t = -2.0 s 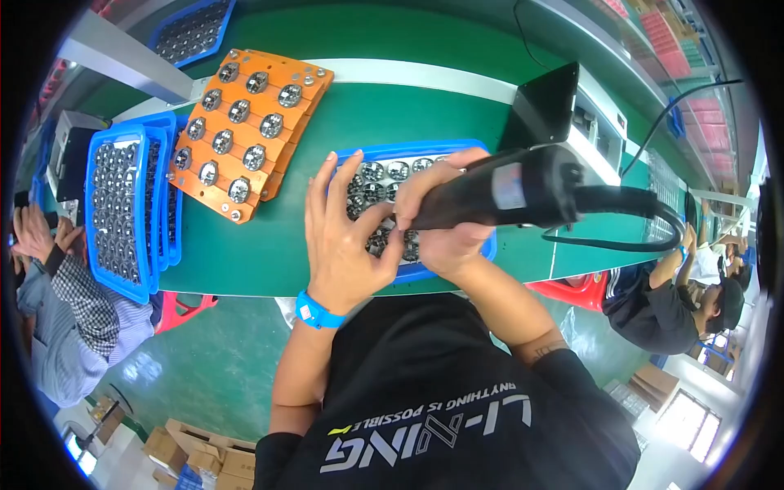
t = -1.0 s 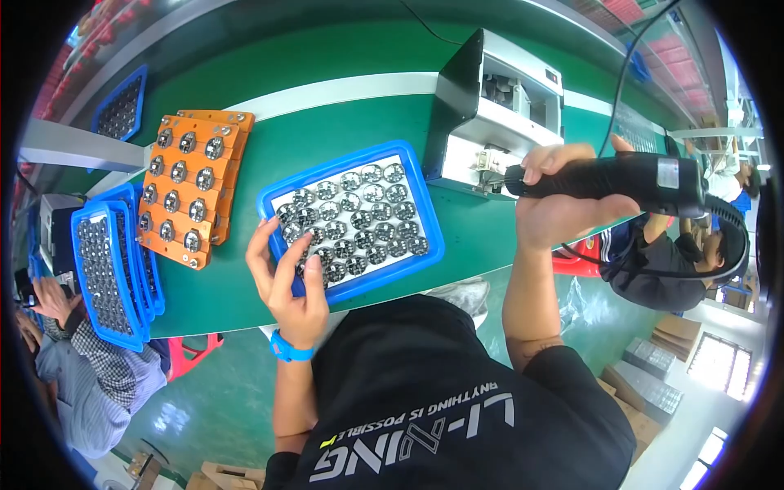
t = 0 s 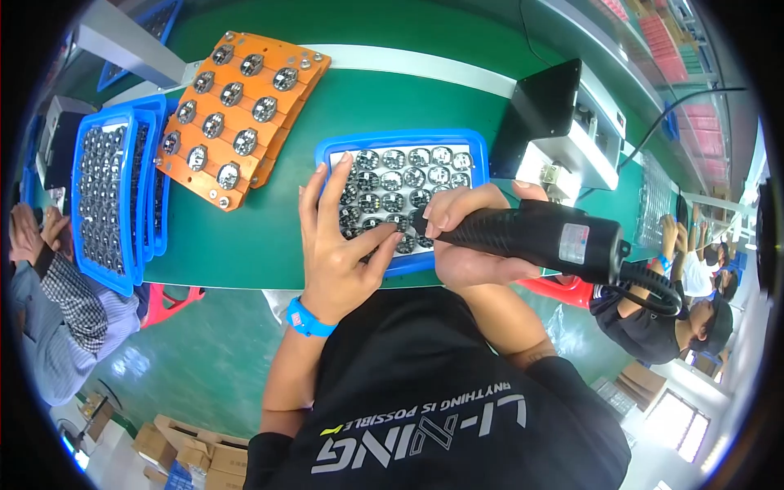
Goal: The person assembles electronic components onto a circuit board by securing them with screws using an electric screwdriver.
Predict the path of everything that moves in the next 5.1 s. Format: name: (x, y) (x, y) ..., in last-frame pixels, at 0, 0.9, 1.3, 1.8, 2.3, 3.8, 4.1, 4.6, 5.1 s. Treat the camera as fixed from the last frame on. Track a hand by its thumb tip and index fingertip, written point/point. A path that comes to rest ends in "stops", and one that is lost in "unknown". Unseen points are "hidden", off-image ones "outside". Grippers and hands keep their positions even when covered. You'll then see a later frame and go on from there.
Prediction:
black electric screwdriver: (529, 235) (542, 193) (652, 231) (609, 219) (521, 221) (652, 199) (620, 205) (543, 286) (536, 279)
left hand: (390, 237)/(389, 225) (392, 240)/(391, 231) (393, 237)/(392, 226) (393, 257)/(386, 231) (396, 256)/(388, 228) (402, 257)/(388, 223) (402, 257)/(389, 227) (403, 273)/(398, 249) (402, 272)/(395, 250)
right hand: (542, 298)/(522, 174) (559, 248)/(515, 128) (669, 267)/(659, 188) (638, 253)/(605, 172) (540, 277)/(493, 163) (664, 230)/(644, 153) (644, 227)/(611, 163) (548, 343)/(551, 222) (535, 336)/(538, 216)

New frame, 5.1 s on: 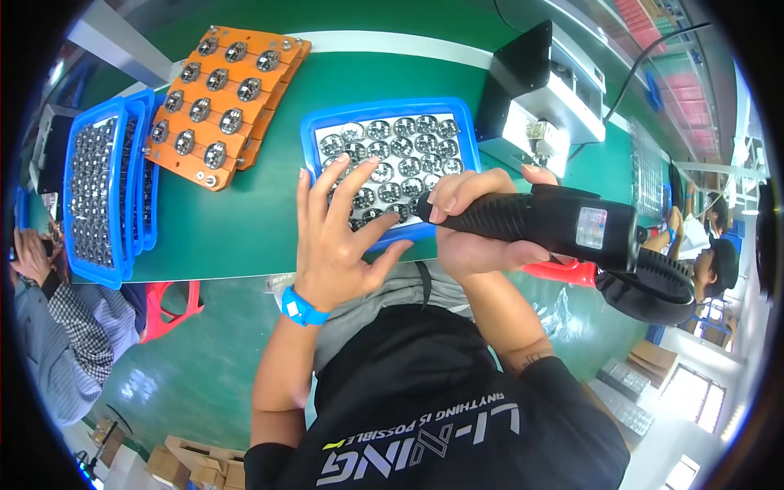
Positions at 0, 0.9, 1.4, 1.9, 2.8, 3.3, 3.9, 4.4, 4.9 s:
black electric screwdriver: (539, 220) (495, 148) (654, 171) (609, 172) (517, 189) (484, 158) (654, 165) (610, 148) (470, 58)
left hand: (398, 244)/(389, 220) (400, 245)/(394, 220) (401, 234)/(393, 212) (403, 233)/(385, 209) (402, 235)/(384, 205) (404, 229)/(394, 198) (366, 185)/(325, 114) (337, 154)/(330, 129) (348, 148)/(348, 127)
right hand: (548, 283)/(530, 157) (485, 193)/(460, 107) (678, 209)/(649, 128) (655, 216)/(617, 117) (553, 258)/(494, 133) (447, 200)/(427, 117) (684, 200)/(653, 119) (651, 175)/(602, 101) (496, 81)/(438, 21)

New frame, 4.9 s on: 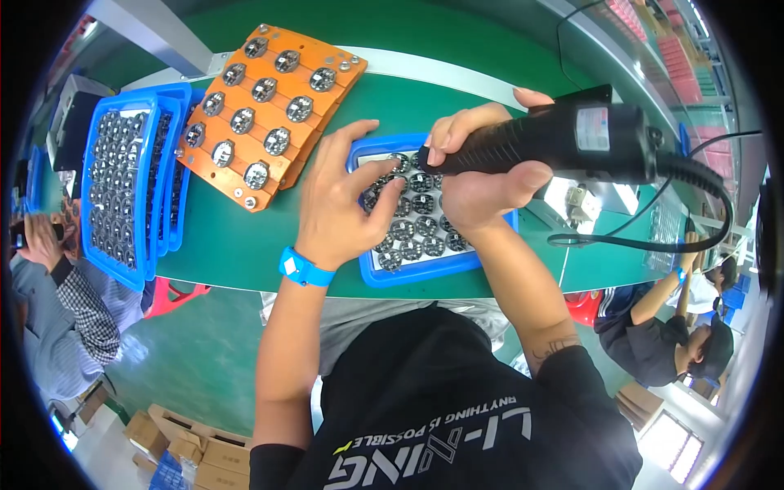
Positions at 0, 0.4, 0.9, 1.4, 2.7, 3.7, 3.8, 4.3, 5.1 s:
black electric screwdriver: (541, 141) (527, 148) (493, 101) (685, 243) (632, 175) (497, 96) (503, 99) (460, 71) (686, 231)
left hand: (392, 184)/(396, 164) (393, 186)/(395, 168) (396, 178)/(392, 165) (393, 174)/(388, 167) (362, 188)/(384, 164) (361, 174)/(384, 163) (361, 173)/(383, 162) (364, 171)/(377, 167) (387, 204)/(387, 197)
right hand: (566, 187)/(511, 81) (529, 187)/(502, 90) (464, 133)/(456, 64) (699, 277)/(686, 192) (688, 204)/(626, 117) (515, 128)/(456, 61) (517, 134)/(458, 64) (416, 113)/(418, 63) (705, 279)/(676, 180)

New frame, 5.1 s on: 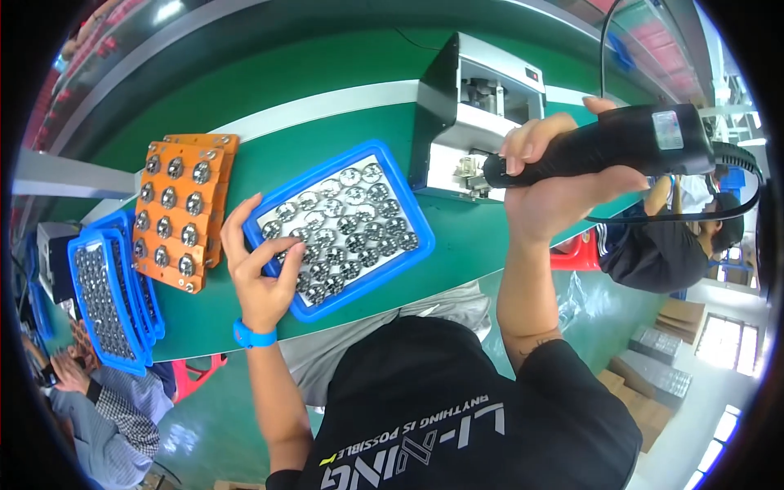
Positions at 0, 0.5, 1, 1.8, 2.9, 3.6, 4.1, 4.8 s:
black electric screwdriver: (606, 147) (584, 151) (363, 170) (304, 167) (586, 165) (323, 182) (303, 181) (279, 154)
left hand: (296, 248)/(292, 242) (295, 251)/(294, 245) (301, 250)/(297, 241) (303, 249)/(298, 241) (293, 250)/(293, 235) (287, 266)/(290, 243) (287, 266)/(289, 242) (284, 260)/(289, 242)
right hand: (656, 197)/(571, 92) (611, 175)/(556, 111) (396, 226)/(327, 117) (282, 224)/(282, 156) (614, 187)/(567, 123) (318, 220)/(302, 148) (287, 226)/(280, 156) (282, 206)/(266, 119)

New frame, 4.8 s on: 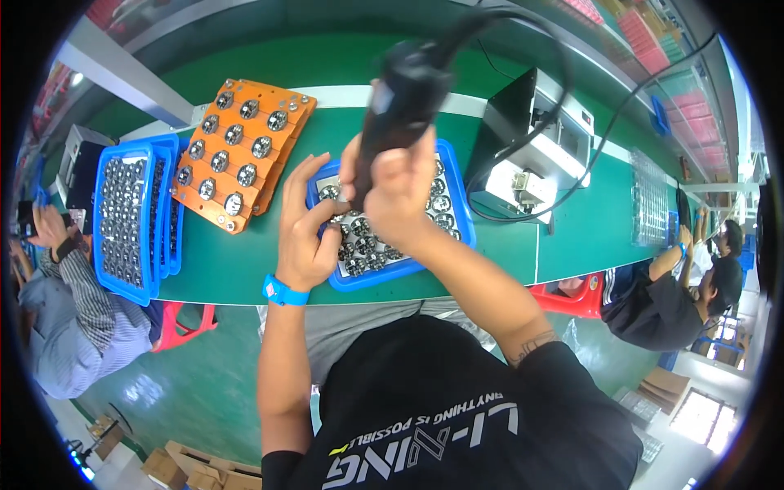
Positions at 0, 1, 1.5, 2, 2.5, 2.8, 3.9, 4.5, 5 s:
black electric screwdriver: (392, 116) (589, 183) (447, 188) (434, 193) (406, 180) (404, 150) (519, 210) (409, 180) (400, 185)
left hand: (332, 225)/(341, 211) (352, 238)/(355, 230) (358, 237)/(358, 231) (360, 238)/(360, 230) (357, 238)/(356, 232) (360, 237)/(357, 231) (341, 235)/(352, 224) (338, 236)/(352, 227) (337, 232)/(348, 231)
right hand: (398, 155)/(375, 87) (613, 209)/(572, 156) (446, 230)/(415, 139) (429, 236)/(406, 151) (380, 213)/(375, 152) (391, 189)/(377, 127) (548, 248)/(490, 151) (403, 218)/(383, 151) unknown

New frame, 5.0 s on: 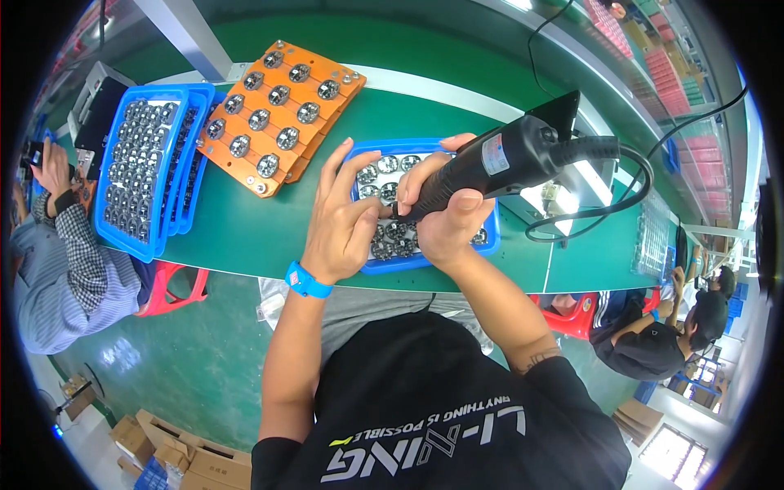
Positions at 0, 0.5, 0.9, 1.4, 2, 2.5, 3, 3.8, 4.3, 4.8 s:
black electric screwdriver: (463, 173) (452, 176) (511, 174) (648, 234) (614, 227) (508, 217) (474, 182) (644, 224) (585, 220) (494, 201)
left hand: (373, 213)/(381, 214) (375, 210)/(380, 211) (377, 214)/(381, 213) (389, 241)/(389, 237) (394, 240)/(392, 234) unknown

